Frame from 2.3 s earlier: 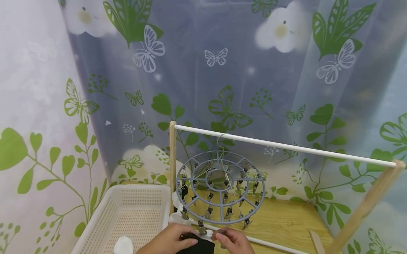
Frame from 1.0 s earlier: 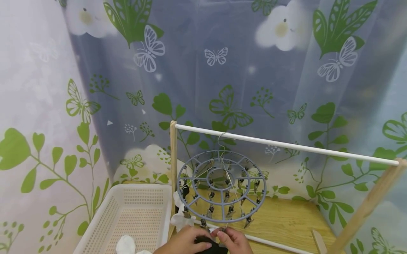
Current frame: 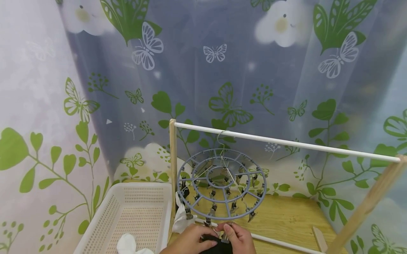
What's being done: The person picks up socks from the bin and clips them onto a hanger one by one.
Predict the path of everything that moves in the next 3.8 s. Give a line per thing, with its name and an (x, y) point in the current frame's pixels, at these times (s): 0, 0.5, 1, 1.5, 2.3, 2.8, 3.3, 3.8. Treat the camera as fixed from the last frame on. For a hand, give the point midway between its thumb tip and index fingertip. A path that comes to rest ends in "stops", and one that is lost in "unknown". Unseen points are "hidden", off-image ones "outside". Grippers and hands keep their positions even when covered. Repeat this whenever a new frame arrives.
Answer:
black sock: (218, 248) (218, 248) (216, 247) (216, 245) (227, 242) stops
left hand: (218, 235) (219, 233) (218, 231) (213, 231) (210, 234) (201, 234) (179, 224) (164, 220)
right hand: (220, 219) (219, 219) (219, 217) (238, 218) (240, 210) (247, 209) (242, 213) (243, 215)

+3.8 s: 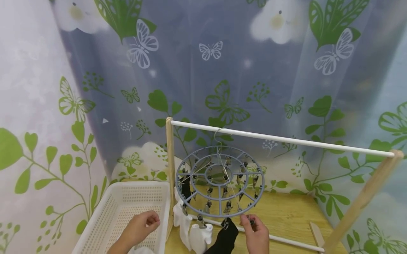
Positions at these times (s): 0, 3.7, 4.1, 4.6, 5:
white sock: (141, 251) hidden (166, 240) (184, 240) (197, 240)

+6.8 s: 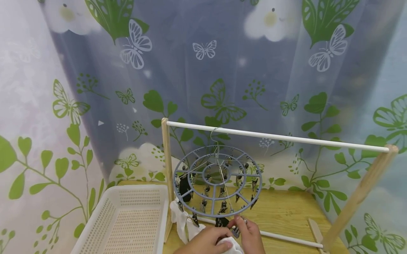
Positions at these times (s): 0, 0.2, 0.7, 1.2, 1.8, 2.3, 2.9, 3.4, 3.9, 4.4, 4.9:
white sock: (231, 247) (233, 247) (231, 246) (231, 245) (230, 245) (230, 244) (230, 244) (231, 242) (232, 240) (235, 235) (235, 235)
left hand: (232, 237) (233, 236) (232, 234) (230, 230) (229, 226) (228, 224) (229, 225) (230, 225) (228, 225) (218, 224) (200, 226)
right hand: (231, 213) (232, 214) (234, 214) (233, 213) (232, 212) (232, 211) (232, 211) (234, 206) (234, 206) (238, 205) (243, 205)

